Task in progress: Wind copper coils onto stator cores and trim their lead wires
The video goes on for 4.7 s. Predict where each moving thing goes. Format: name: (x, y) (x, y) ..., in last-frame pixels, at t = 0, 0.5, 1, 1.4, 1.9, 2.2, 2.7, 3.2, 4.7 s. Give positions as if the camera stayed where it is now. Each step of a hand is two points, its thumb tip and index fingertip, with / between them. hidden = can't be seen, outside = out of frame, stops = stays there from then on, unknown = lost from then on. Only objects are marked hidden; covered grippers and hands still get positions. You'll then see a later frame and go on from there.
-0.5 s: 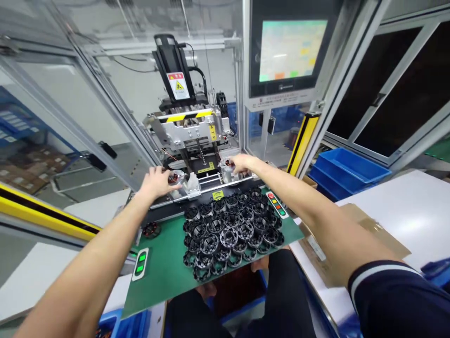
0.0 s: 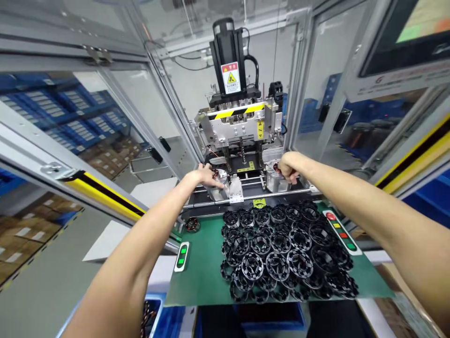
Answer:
copper-wound stator: (214, 176) (187, 227) (199, 247) (197, 246) (196, 242) stops
copper-wound stator: (277, 158) (276, 149) (206, 241) (210, 243) (211, 239) stops
bare steel and black stator core: hidden hidden hidden hidden (254, 263) (254, 263) (250, 264) hidden (252, 299)
bare steel and black stator core: hidden hidden hidden hidden (279, 266) (279, 266) (280, 266) (289, 337) (264, 290)
left hand: (224, 184)/(210, 178) (195, 240)/(181, 238) (201, 256)/(197, 250) (189, 254)/(194, 247) (179, 310)/(179, 291) (244, 290)/(241, 273) (260, 276)/(257, 266) unknown

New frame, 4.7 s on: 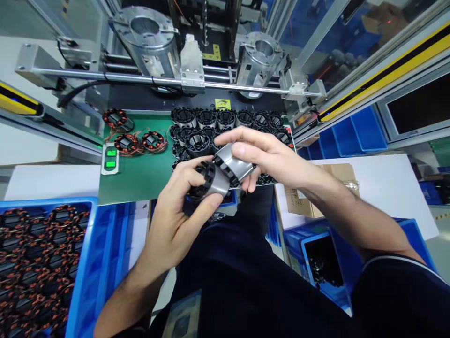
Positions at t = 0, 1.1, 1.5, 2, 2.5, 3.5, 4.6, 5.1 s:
bare steel and black stator core: (210, 182) (158, 172) (149, 163) (128, 167) (143, 163) (137, 11) (139, 25) (139, 25)
bare steel and black stator core: (233, 163) (273, 28) (268, 35) (256, 53) (261, 49) stops
left hand: (215, 193)/(207, 197) (157, 175)/(148, 154) (141, 158)/(154, 158) (82, 158)/(149, 161) (135, 166)/(148, 134) (144, 170)/(150, 181) (150, 172)/(155, 181) (146, 173)/(150, 178)
right hand: (228, 151)/(217, 147) (263, 50)/(265, 17) (259, 59)/(258, 37) (256, 84)/(254, 47) (151, 178)/(116, 162) (145, 45)/(128, 7) outside/(105, 19) outside

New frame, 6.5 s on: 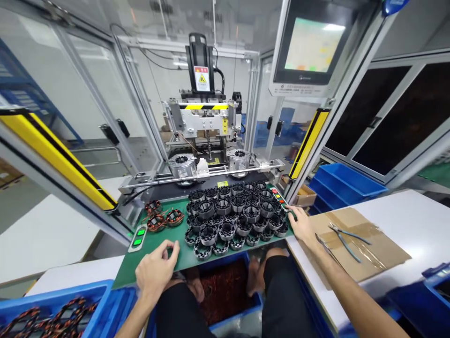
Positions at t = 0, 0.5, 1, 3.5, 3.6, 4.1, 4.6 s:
left hand: (175, 243)/(171, 254) (176, 256)/(180, 254) (177, 256)/(183, 256) stops
right hand: (289, 213)/(284, 207) (298, 220)/(298, 218) (302, 223)/(297, 220) unknown

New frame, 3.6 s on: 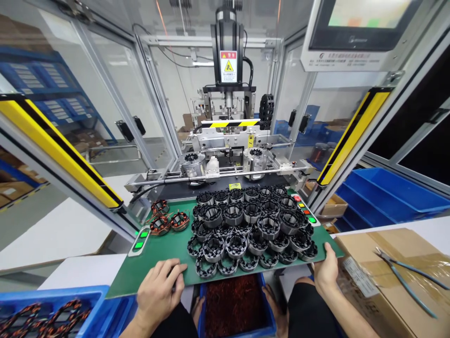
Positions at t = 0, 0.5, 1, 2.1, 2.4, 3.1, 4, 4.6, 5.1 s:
left hand: (177, 270)/(185, 268) (178, 269)/(186, 268) (178, 270)/(186, 269) (178, 269)/(186, 267) (178, 270)/(185, 268) (177, 270)/(185, 268) (178, 269)/(185, 268) (179, 269)/(186, 268) (159, 268)/(171, 250)

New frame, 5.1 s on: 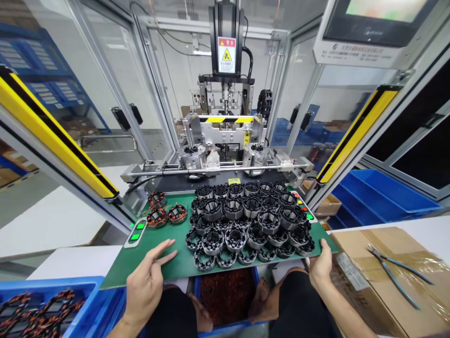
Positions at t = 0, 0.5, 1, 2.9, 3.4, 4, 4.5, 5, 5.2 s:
left hand: (156, 260)/(168, 243) (160, 260)/(173, 252) (156, 256)/(167, 241) (174, 263)/(186, 252) (180, 263)/(189, 251) (176, 263)/(185, 238) stops

